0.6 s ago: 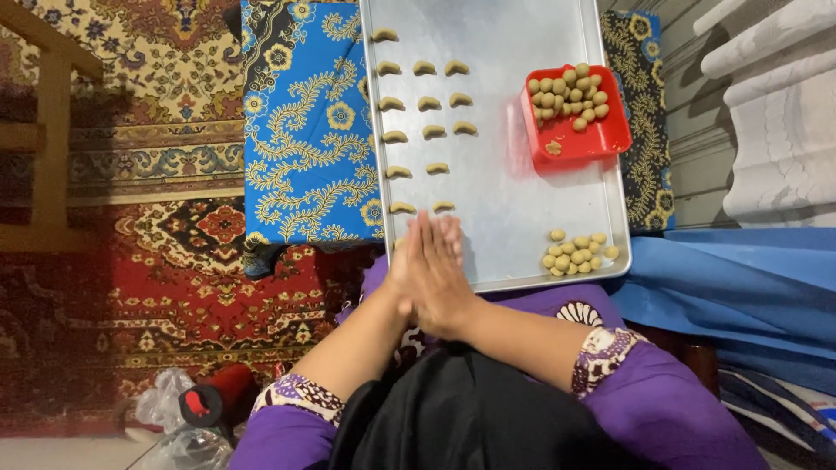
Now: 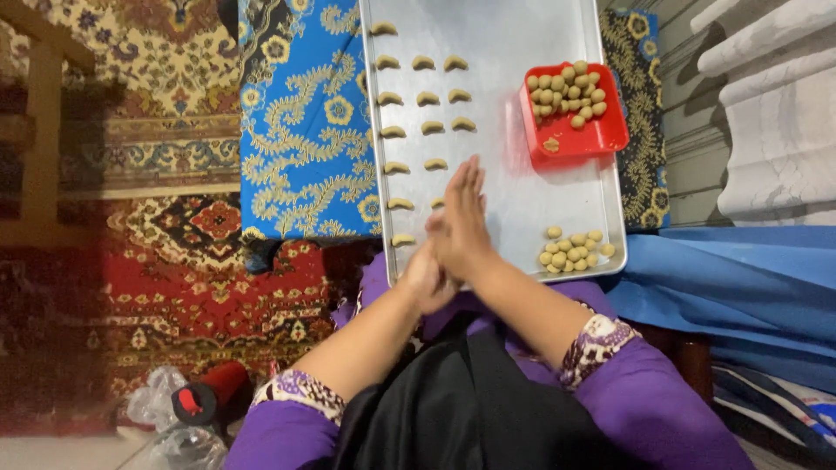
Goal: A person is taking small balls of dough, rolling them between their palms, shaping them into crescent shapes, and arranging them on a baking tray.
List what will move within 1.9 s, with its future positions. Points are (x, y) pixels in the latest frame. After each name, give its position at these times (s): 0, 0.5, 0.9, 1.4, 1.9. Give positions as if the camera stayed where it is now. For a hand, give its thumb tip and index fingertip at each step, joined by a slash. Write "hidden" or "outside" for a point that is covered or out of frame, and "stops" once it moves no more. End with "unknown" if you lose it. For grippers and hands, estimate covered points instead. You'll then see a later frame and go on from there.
left hand: (418, 221)/(460, 200) (408, 212)/(446, 212) (411, 261)/(438, 203) (388, 206)/(465, 195) (398, 213)/(472, 212)
right hand: (419, 228)/(461, 175) (407, 292)/(429, 206) (402, 277)/(446, 200) (424, 253)/(447, 194) (419, 231)/(465, 174)

